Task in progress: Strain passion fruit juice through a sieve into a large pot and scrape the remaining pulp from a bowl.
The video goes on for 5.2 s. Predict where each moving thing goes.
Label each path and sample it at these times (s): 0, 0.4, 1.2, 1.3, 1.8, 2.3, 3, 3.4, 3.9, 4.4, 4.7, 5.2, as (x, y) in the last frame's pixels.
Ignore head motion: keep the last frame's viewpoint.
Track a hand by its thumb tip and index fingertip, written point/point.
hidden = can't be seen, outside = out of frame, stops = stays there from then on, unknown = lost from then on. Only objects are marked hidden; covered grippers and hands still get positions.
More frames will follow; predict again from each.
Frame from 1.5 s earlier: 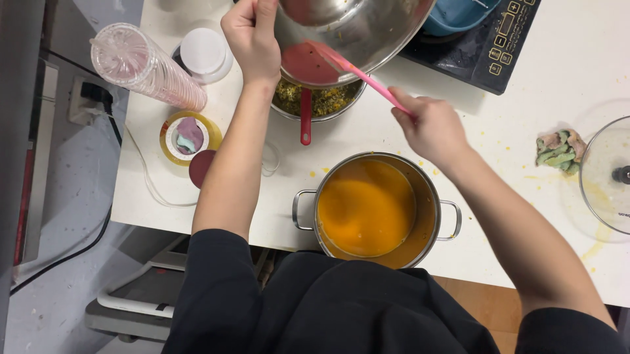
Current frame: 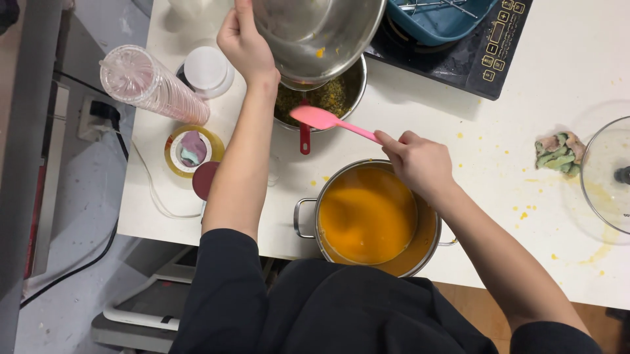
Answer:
stainless steel mixing bowl: (315, 25) (305, 20) (301, 24) (302, 21) (300, 22) (310, 20) (350, 15) (336, 17) (309, 43) (360, 169) (378, 207) (368, 211)
pink silicone spatula: (343, 124) (353, 109) (346, 103) (340, 120) (341, 110) (351, 107) (358, 75) (361, 110) (383, 126) (446, 201) (393, 224) (401, 233)
left hand: outside/(249, 34) outside/(248, 38) (235, 1)/(243, 38) (234, 0)/(242, 39) outside/(242, 38) (240, 0)/(245, 41) (284, 14)/(266, 45) (275, 0)/(260, 35) (246, 29)/(247, 69) (285, 182)/(295, 177) (322, 218)/(316, 227) (294, 226)/(311, 221)
right hand: (388, 147)/(379, 132) (392, 141)/(385, 126) (394, 140)/(382, 125) (389, 142)/(377, 127) (395, 138)/(380, 123) (394, 133)/(387, 120) (393, 105)/(389, 89) (398, 132)/(391, 118) (416, 151)/(413, 135) (480, 253)/(476, 232) (436, 253)/(428, 233) (441, 263)/(430, 247)

